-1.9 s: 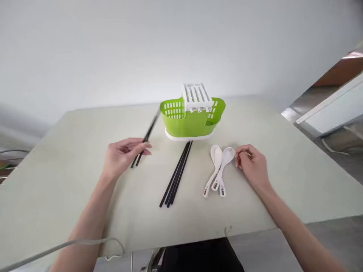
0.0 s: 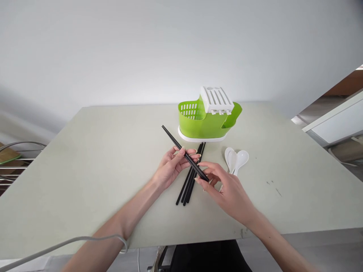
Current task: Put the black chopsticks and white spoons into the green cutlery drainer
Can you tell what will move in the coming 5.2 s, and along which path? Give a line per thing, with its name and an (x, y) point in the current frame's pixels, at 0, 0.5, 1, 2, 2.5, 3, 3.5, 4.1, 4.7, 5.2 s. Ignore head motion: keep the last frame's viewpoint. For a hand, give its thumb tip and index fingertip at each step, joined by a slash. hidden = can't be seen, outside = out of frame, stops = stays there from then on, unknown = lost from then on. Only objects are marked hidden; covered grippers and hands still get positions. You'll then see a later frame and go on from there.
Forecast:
pair of black chopsticks: (186, 154) (189, 154) (184, 147) (178, 91) (182, 96) (181, 99) stops
left hand: (187, 149)/(183, 152) (189, 149)/(185, 155) (173, 136)/(174, 140) (178, 82)/(172, 88) (185, 92)/(176, 99) (185, 94)/(176, 101) (174, 121)/(173, 130) (196, 156)/(192, 151) (193, 156)/(191, 150) (190, 159)/(188, 158)
right hand: (199, 179)/(197, 168) (207, 174)/(205, 179) (237, 182)/(230, 182) (273, 176)/(265, 177) (272, 175)/(263, 177) (272, 175)/(263, 178) (271, 175)/(263, 178) (272, 175)/(265, 177) (269, 173)/(262, 176) (260, 171)/(254, 176)

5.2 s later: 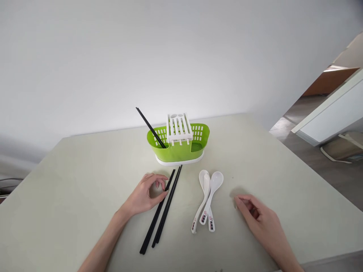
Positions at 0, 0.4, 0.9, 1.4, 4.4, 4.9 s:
pair of black chopsticks: (159, 208) (153, 208) (141, 194) (142, 190) (172, 216) (177, 213)
left hand: (166, 192)/(165, 190) (160, 193)/(163, 183) (151, 190)/(156, 184) (155, 186)/(155, 185) (156, 185)/(173, 199) (159, 187)/(171, 200)

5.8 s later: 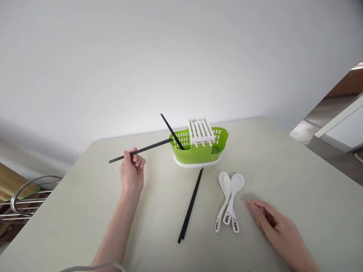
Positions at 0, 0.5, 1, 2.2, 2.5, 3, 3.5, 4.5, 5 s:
pair of black chopsticks: (142, 150) (160, 132) (169, 135) (172, 136) stops
pair of black chopsticks: (191, 204) (191, 204) (191, 204) (190, 204) (185, 196) (183, 187) (185, 186) (185, 185) (177, 170)
left hand: (126, 148)/(135, 150) (157, 121)/(161, 137) (166, 126)/(163, 138) (197, 197)/(191, 191) (191, 195)/(191, 192) (192, 185)/(190, 185) (192, 184)/(188, 183) (192, 184)/(187, 186) (184, 180)/(181, 185)

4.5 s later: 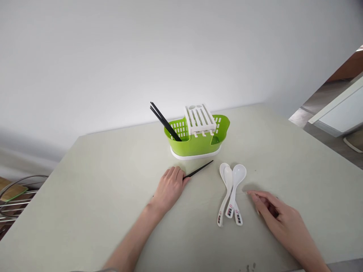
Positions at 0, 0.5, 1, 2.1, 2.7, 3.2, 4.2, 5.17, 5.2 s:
pair of black chopsticks: (183, 179) (174, 165) (151, 165) (182, 182) (186, 195) (200, 193) (200, 192) (143, 125) (145, 124)
left hand: (190, 178)/(184, 180) (181, 175)/(178, 180) (161, 163)/(156, 180) (184, 176)/(190, 191) (189, 196)/(196, 209) (183, 175)/(195, 185) (182, 174)/(193, 185) (142, 117)/(147, 128) (145, 115)/(148, 127)
right hand: (253, 198)/(248, 197) (253, 198)/(248, 196) (253, 198)/(248, 197) (257, 208)/(250, 204) (208, 225)/(198, 220) (225, 221)/(215, 215) (234, 228)/(224, 209) (265, 207)/(257, 197) (265, 207)/(257, 197)

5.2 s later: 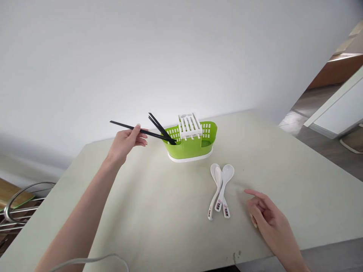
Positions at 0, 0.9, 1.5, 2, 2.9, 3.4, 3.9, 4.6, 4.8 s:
pair of black chopsticks: (145, 131) (161, 132) stops
white soup spoon: (217, 192) (217, 192) (217, 192) (217, 192) (218, 192) (205, 188) (179, 135) (166, 142) (166, 144)
left hand: (144, 124)/(147, 134) (166, 131)/(158, 136) (151, 153)/(153, 160) (151, 158)/(153, 164) (152, 160)/(154, 166) (152, 161)/(155, 166) stops
right hand: (249, 201)/(244, 194) (246, 202)/(239, 200) (244, 203)/(238, 200) (239, 191)/(236, 187) (220, 170)/(221, 171) (214, 167)/(214, 169) (197, 110)/(196, 106) (169, 129)/(171, 131) (168, 135)/(172, 139)

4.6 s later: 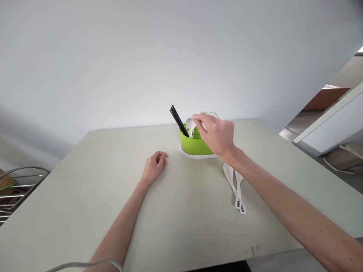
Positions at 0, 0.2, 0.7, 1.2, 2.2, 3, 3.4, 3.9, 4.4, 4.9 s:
white soup spoon: (238, 187) (238, 187) (238, 187) (238, 187) (252, 175) (205, 122) (191, 134) (183, 133) stops
left hand: (167, 154)/(167, 159) (167, 154)/(167, 159) (167, 154)/(167, 159) (167, 154)/(159, 162) (169, 155)/(160, 163) (168, 157)/(159, 164) stops
right hand: (197, 118)/(195, 122) (194, 124)/(193, 130) (193, 145)/(191, 146) (234, 162)/(239, 167) (234, 161)/(248, 169) (216, 108)/(216, 112) (205, 131)/(197, 133) (195, 137)/(191, 135) (226, 170)/(228, 168) (220, 172)/(219, 170)

